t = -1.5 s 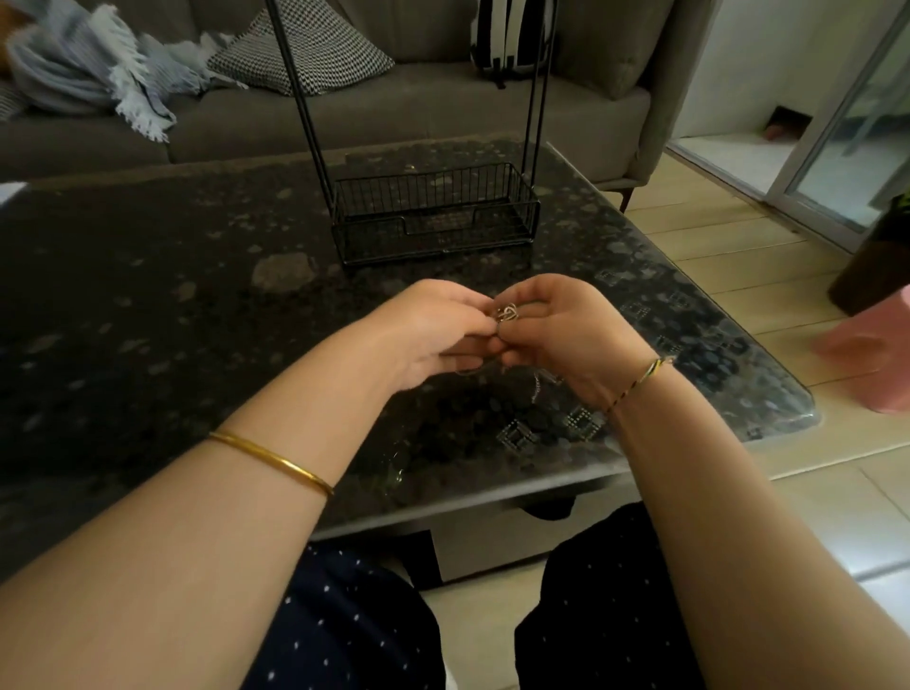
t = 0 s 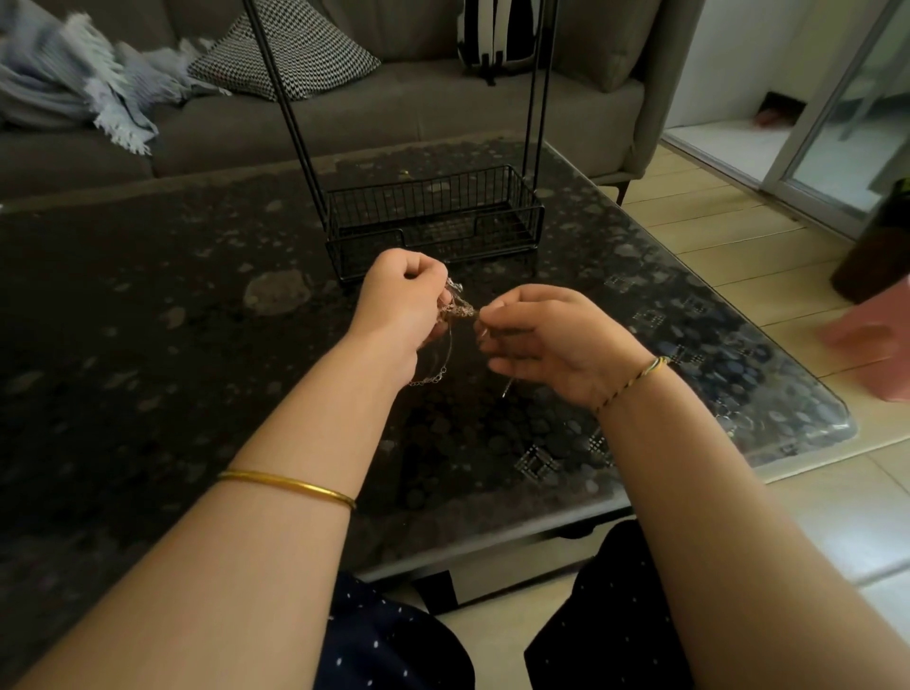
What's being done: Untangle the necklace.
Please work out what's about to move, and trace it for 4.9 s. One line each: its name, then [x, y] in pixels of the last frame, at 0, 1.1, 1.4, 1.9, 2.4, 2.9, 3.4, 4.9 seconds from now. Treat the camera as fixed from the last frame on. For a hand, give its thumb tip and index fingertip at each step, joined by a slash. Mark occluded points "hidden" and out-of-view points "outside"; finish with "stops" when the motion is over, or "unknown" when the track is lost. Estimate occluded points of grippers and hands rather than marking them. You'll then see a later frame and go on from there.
tangled silver chain necklace: [456, 313] [482, 367] [485, 355] [467, 346] [467, 352] [472, 329] [459, 333] [462, 336]
left hand: [437, 264]/[446, 267] [482, 320]/[492, 302] [494, 314]/[496, 310] [462, 311]/[470, 310] [452, 302]/[465, 275] [442, 311]/[459, 311] [433, 301]/[450, 296] [441, 281]/[458, 278]
right hand: [475, 317]/[482, 316] [491, 286]/[490, 293] [501, 269]/[497, 290] [508, 311]/[495, 307] [467, 310]/[472, 313] [511, 278]/[510, 279] [461, 300]/[467, 297] [495, 291]/[488, 295]

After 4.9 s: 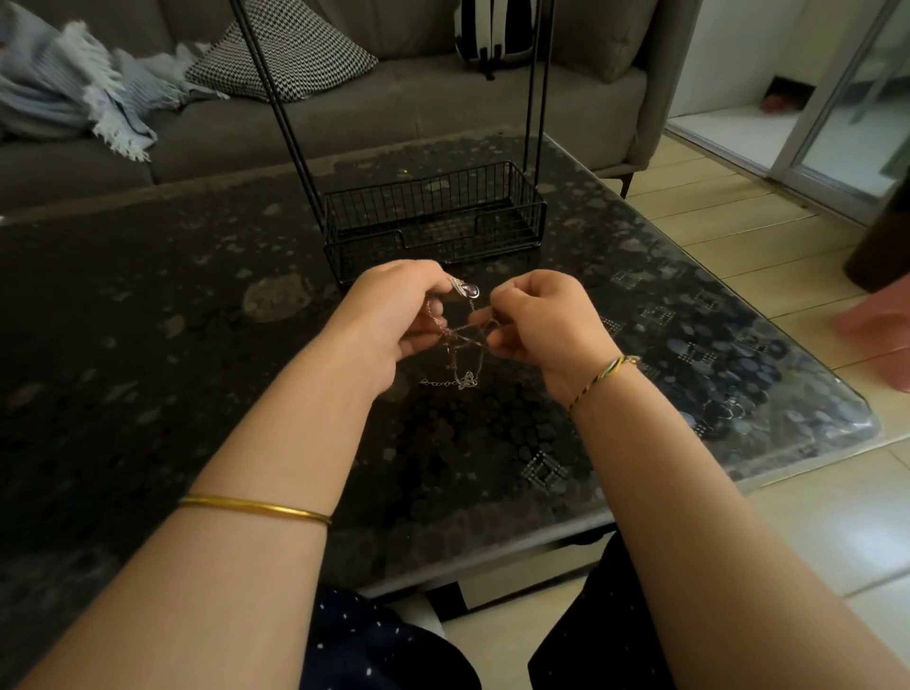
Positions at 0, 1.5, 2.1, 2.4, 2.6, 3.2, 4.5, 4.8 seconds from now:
tangled silver chain necklace: [464, 339] [462, 348] [462, 367] [461, 367] stops
left hand: [441, 283]/[459, 279] [444, 276]/[468, 282] [478, 322]/[482, 303] [476, 330]/[483, 308] [482, 311]/[483, 309] [484, 309]/[485, 307] [459, 290]/[470, 290] [466, 311]/[478, 293]
right hand: [497, 291]/[489, 296] [473, 303]/[460, 307] [512, 282]/[510, 286] [509, 282]/[523, 281] [504, 287]/[505, 280] [504, 285]/[506, 278] [497, 290]/[487, 295] [503, 287]/[492, 291]

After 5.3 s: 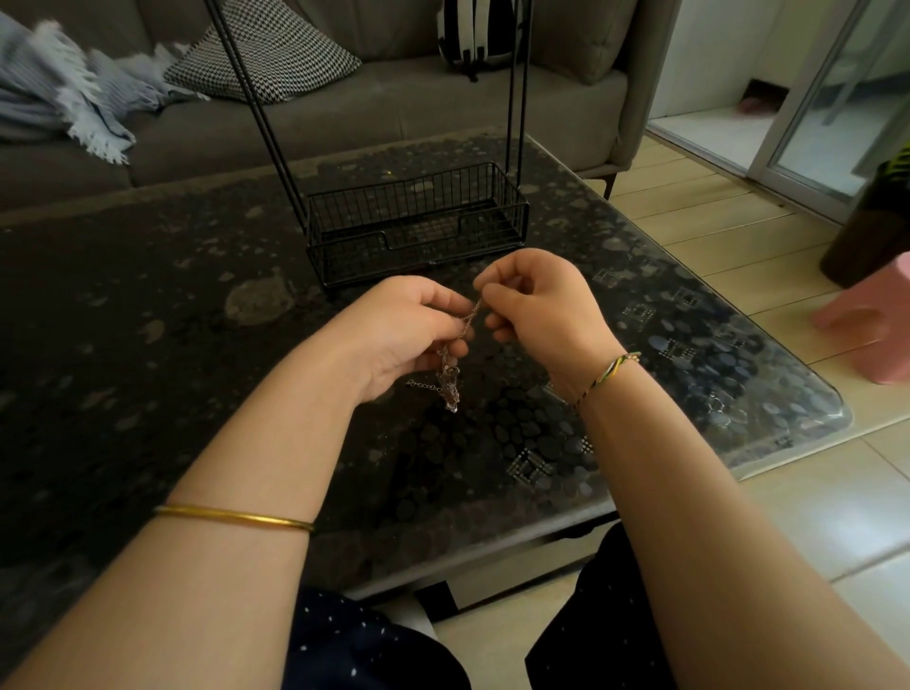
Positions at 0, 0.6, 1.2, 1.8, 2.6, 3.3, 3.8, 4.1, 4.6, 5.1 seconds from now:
tangled silver chain necklace: [451, 364] [436, 361] [434, 370] [463, 350] [492, 326] [485, 336] [475, 349] [474, 344] [463, 341] [457, 349]
left hand: [458, 330]/[475, 311] [447, 291]/[460, 292] [433, 270]/[449, 276] [387, 261]/[403, 256] [401, 275]/[418, 276] [411, 306]/[421, 307] [454, 319]/[476, 306] [454, 324]/[464, 315] [430, 295]/[445, 296] [434, 294]/[449, 286]
right hand: [488, 285]/[477, 284] [495, 298]/[465, 302] [460, 301]/[461, 308] [468, 297]/[465, 297] [509, 279]/[501, 286] [494, 282]/[489, 291] [474, 291]/[465, 299] [481, 289]/[471, 294] [480, 303]/[471, 312] [461, 302]/[460, 315]

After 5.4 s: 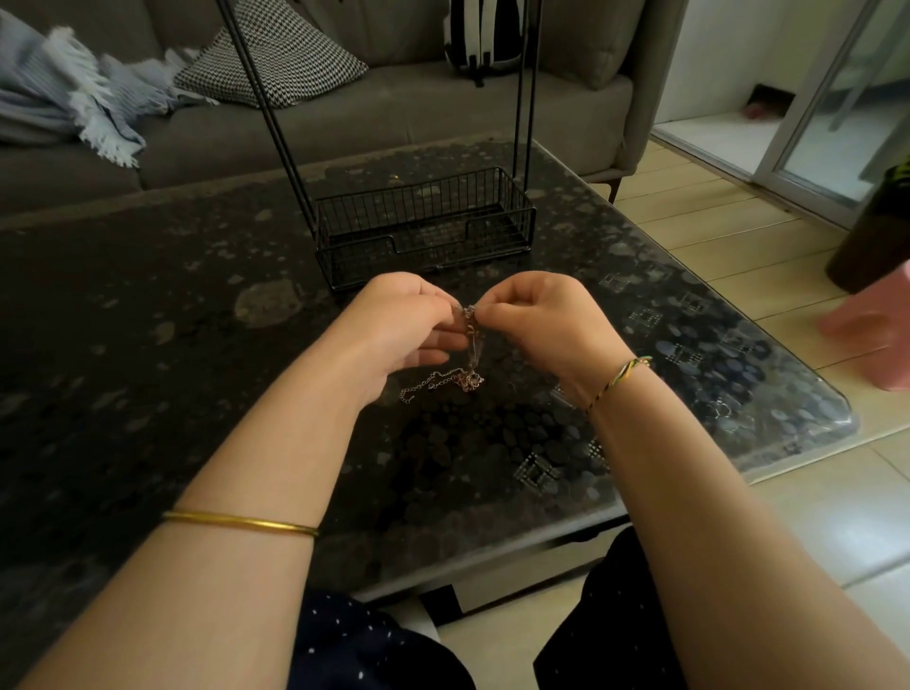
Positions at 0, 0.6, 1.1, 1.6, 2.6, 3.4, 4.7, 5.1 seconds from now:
tangled silver chain necklace: [471, 354] [467, 358] [462, 354] [490, 357] [467, 379] [472, 364] stops
left hand: [446, 316]/[466, 310] [471, 317]/[474, 309] [459, 302]/[464, 297] [414, 291]/[429, 285] [480, 333]/[487, 309] [454, 313]/[465, 308] [456, 305]/[466, 290] [471, 323]/[475, 305]
right hand: [476, 311]/[475, 318] [477, 309]/[481, 312] [483, 317]/[484, 324] [497, 324]/[492, 331] [480, 319]/[476, 314] [486, 307]/[482, 318] [486, 314]/[482, 321] [494, 309]/[488, 315]

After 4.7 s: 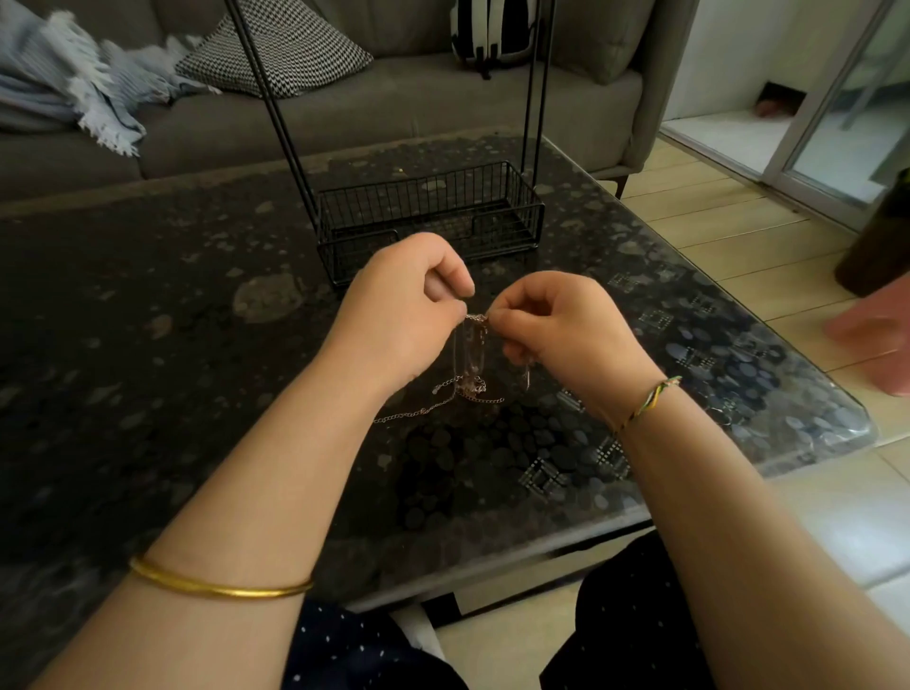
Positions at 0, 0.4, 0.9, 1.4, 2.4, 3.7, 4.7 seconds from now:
left hand: [462, 303]/[473, 289] [477, 323]/[482, 305] [481, 320]/[488, 315] [477, 314]/[474, 330] [473, 321]/[480, 295] [481, 289]/[485, 264] [469, 309]/[494, 306]
right hand: [493, 313]/[489, 321] [502, 309]/[495, 315] [489, 307]/[482, 319] [494, 311]/[481, 328] [484, 316]/[480, 320] [479, 288]/[468, 295] [496, 291]/[485, 303]

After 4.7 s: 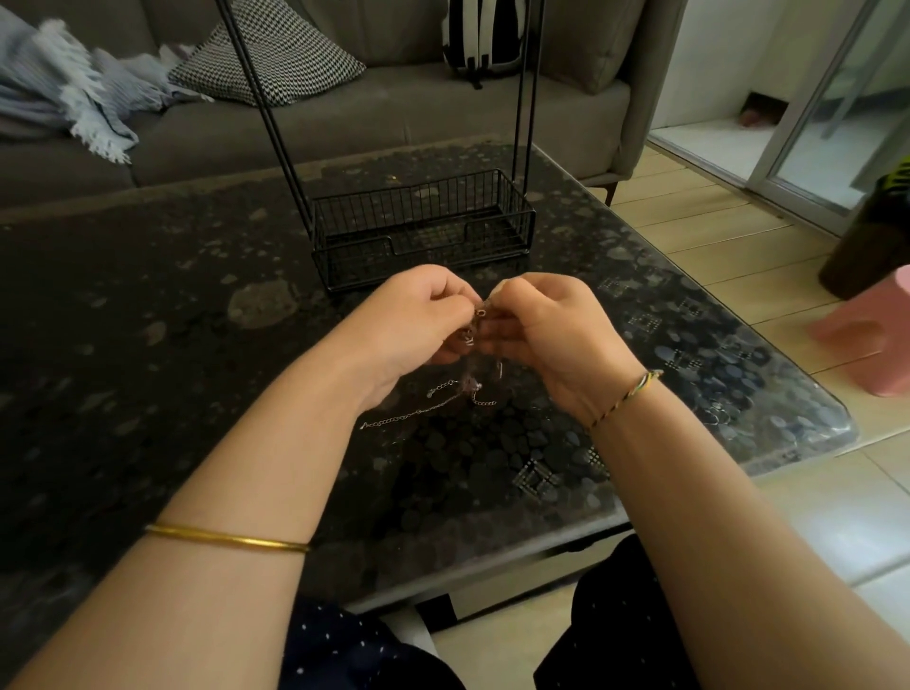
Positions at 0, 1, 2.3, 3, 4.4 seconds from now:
tangled silver chain necklace: [469, 367] [464, 350] [454, 366] [432, 351] [506, 364]
left hand: [462, 313]/[487, 310] [447, 292]/[457, 287] [448, 337]/[481, 340] [416, 321]/[448, 285] [447, 328]/[458, 297]
right hand: [488, 296]/[478, 307] [487, 302]/[477, 319] [516, 278]/[515, 281] [522, 314]/[514, 306] [483, 319]/[471, 325]

